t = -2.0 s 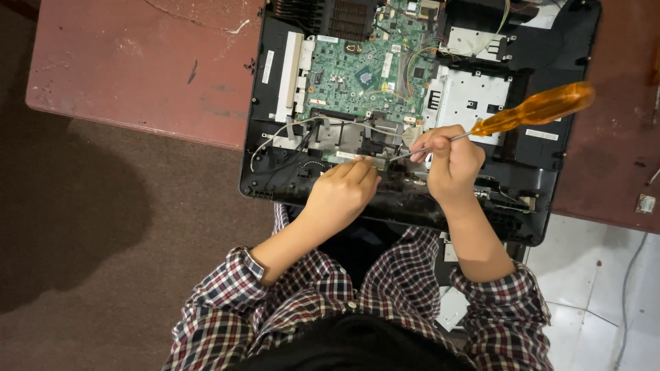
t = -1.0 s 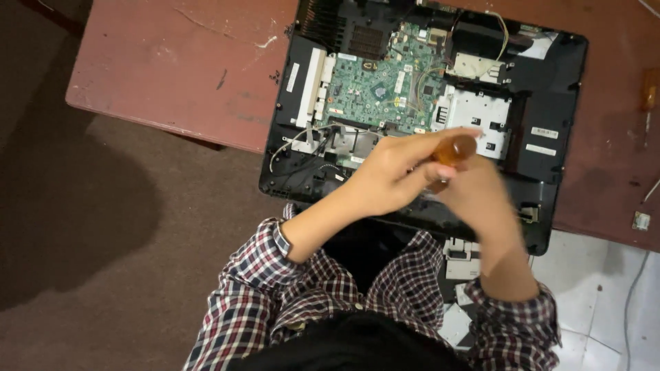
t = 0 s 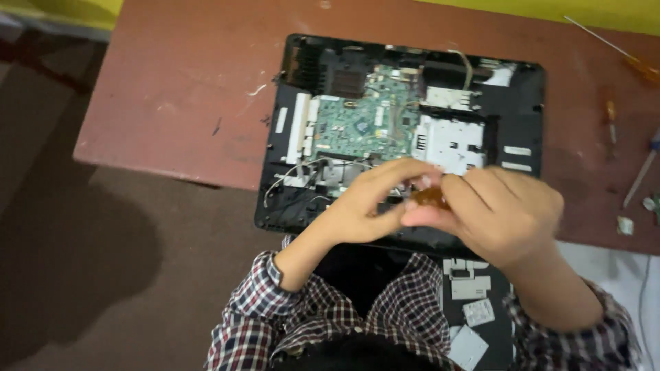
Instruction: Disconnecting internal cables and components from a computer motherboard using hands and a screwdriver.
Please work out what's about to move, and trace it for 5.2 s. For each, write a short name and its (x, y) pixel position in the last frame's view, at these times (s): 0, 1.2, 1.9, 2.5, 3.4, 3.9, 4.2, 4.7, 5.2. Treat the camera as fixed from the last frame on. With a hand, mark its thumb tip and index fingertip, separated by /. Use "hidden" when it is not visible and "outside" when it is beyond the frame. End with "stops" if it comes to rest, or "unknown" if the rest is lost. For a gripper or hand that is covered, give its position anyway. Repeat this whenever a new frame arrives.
long orange-handled screwdriver: (427, 196) (427, 190) (420, 189) (415, 194) (439, 199) (444, 172) (433, 187) (432, 196) (418, 193)
left hand: (419, 202)/(438, 180) (419, 197)/(437, 180) (410, 199)/(427, 182) (406, 194)/(426, 195) (371, 212)/(366, 193) (372, 214)/(367, 193) (372, 216)/(367, 194) (382, 214)/(380, 189) (397, 195)/(410, 198)
right hand: (413, 213)/(447, 185) (429, 209)/(442, 189) (423, 210)/(451, 189) (424, 183)/(462, 201) (460, 205)/(462, 145) (475, 172)/(472, 119) (447, 178)/(495, 199) (451, 182)/(471, 164) (420, 218)/(428, 178)

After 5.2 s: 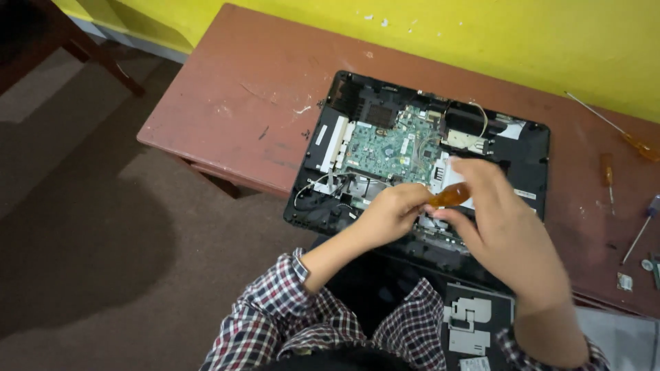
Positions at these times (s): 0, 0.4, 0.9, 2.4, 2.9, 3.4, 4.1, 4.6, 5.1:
green RAM module: (656, 272) (656, 272) (656, 272) (656, 272) (656, 272) (656, 272) (656, 272) (656, 253) outside
left hand: (420, 204)/(432, 207) (437, 216)/(440, 195) (424, 207)/(437, 185) (292, 193)/(291, 178) unknown
right hand: (445, 210)/(455, 181) (427, 193)/(476, 206) (423, 192)/(466, 195) (455, 362)/(461, 360) outside (476, 354)/(495, 356) (591, 362)/(602, 367) (647, 264)/outside (641, 238)/(655, 221)

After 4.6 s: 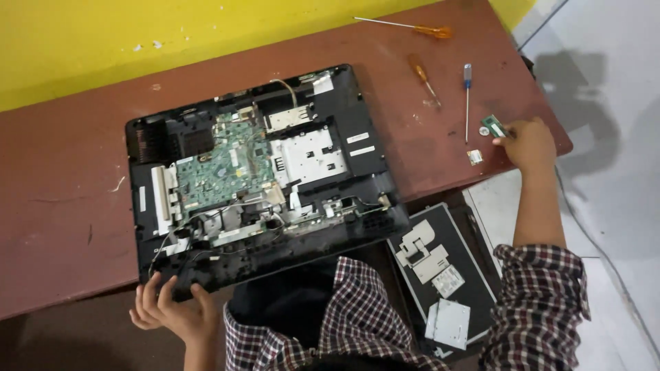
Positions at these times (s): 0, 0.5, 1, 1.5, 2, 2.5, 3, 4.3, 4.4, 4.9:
long orange-handled screwdriver: hidden hidden hidden (319, 169) (333, 164) (334, 164) (326, 165) (453, 172) (535, 201) (468, 208)
green RAM module: (495, 128) (502, 100) (171, 175) (232, 167) (256, 165) (257, 169) (261, 164) (245, 170) hidden hidden
left hand: (187, 284)/(172, 282) (184, 256)/(171, 240) (160, 187)/(168, 183) (223, 169)/(209, 153) (247, 166)/(237, 150) (250, 166)/(241, 154) (253, 163)/(241, 154) (242, 180)/(235, 150) (248, 185)/(245, 156) (239, 187)/(238, 163)
right hand: (494, 141)/(501, 128) (459, 138)/(464, 115) (223, 200)/(218, 167) (267, 164)/(237, 159) (266, 167)/(263, 165) (267, 169)/(264, 166) (266, 167)/(263, 165) (363, 97)/(362, 59) (448, 88)/(454, 55) (364, 157)/(359, 143)

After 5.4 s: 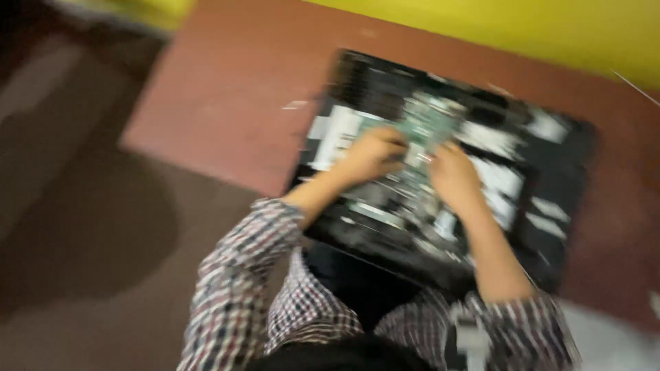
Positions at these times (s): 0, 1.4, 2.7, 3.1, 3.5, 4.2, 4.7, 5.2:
left hand: (406, 166)/(410, 153) (403, 166)/(405, 150) (411, 163)/(416, 146) (411, 149)/(409, 128) (412, 145)/(412, 130) (411, 143)/(410, 133) (413, 147)/(402, 145) (408, 153)/(394, 144)

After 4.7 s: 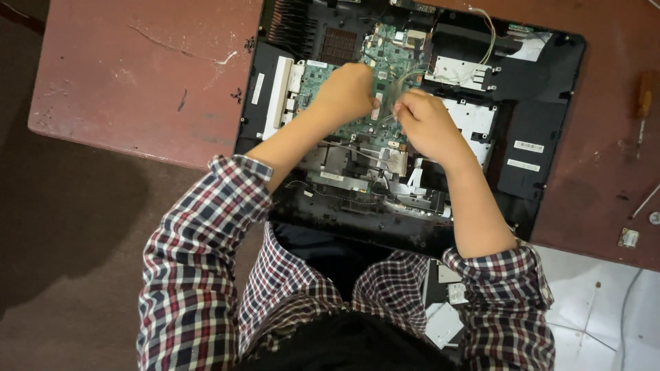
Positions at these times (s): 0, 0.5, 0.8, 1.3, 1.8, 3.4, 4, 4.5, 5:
silver coin cell battery: (655, 217) (655, 217) (655, 217) (648, 221) hidden hidden (349, 84) stops
small white wireless card: (628, 238) (628, 238) (628, 238) (628, 238) (628, 238) (628, 238) (628, 238) (604, 214) (476, 204)
open black computer chassis with motherboard: (408, 117) (408, 117) (408, 117) (408, 117) (408, 117) (395, 129) (401, 129) (406, 149) (406, 149)
left hand: (376, 101)/(364, 99) (372, 109)/(354, 99) (359, 126)/(389, 106) (366, 150)/(387, 134) (302, 152)/(308, 120) (276, 167)/(267, 132) (274, 161)/(272, 133) (258, 162)/(243, 127) (271, 202)/(276, 182)
right hand: (401, 106)/(404, 125) (391, 108)/(398, 123) (445, 163)/(460, 98) (647, 217)/(657, 208) (647, 187)/(657, 183) (332, 64)/(342, 22) unknown

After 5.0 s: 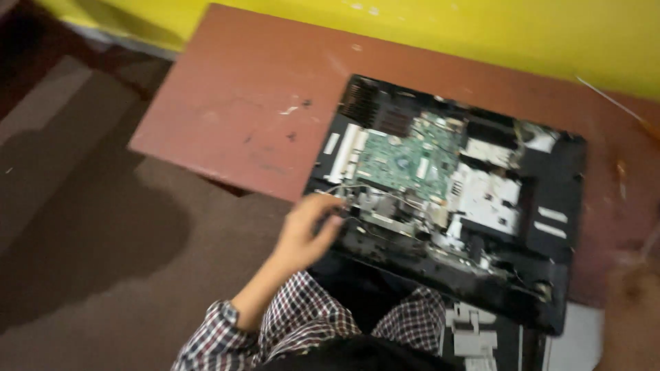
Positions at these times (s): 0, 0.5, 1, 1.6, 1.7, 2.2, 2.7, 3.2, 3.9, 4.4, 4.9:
long orange-handled screwdriver: hidden hidden hidden hidden hidden outside outside outside (564, 275) (529, 266) (541, 244)
small white wireless card: (504, 249) (342, 199) (348, 205) (339, 200) (341, 199) (384, 219) (402, 229) (417, 237) (422, 199) (383, 198) (373, 190)
grey internal cable bundle: hidden hidden hidden (445, 163) (443, 165) (459, 177) stops
left hand: (339, 219)/(345, 204) (343, 204)/(346, 202) (347, 208)/(347, 200) (337, 201)/(339, 199) (339, 201)/(341, 200) (383, 217)/(385, 217) (405, 231)/(405, 228) (418, 241)/(420, 234) (428, 205)/(428, 197) (387, 195)/(386, 197) (370, 195)/(374, 197)
right hand: (604, 260)/(603, 264) (413, 194)/(414, 180) (437, 141)/(448, 139) (453, 166)/(452, 160) (447, 172)/(447, 167) outside outside outside (634, 314)/(611, 287) (597, 300)/(580, 271) (611, 264)/(617, 240)

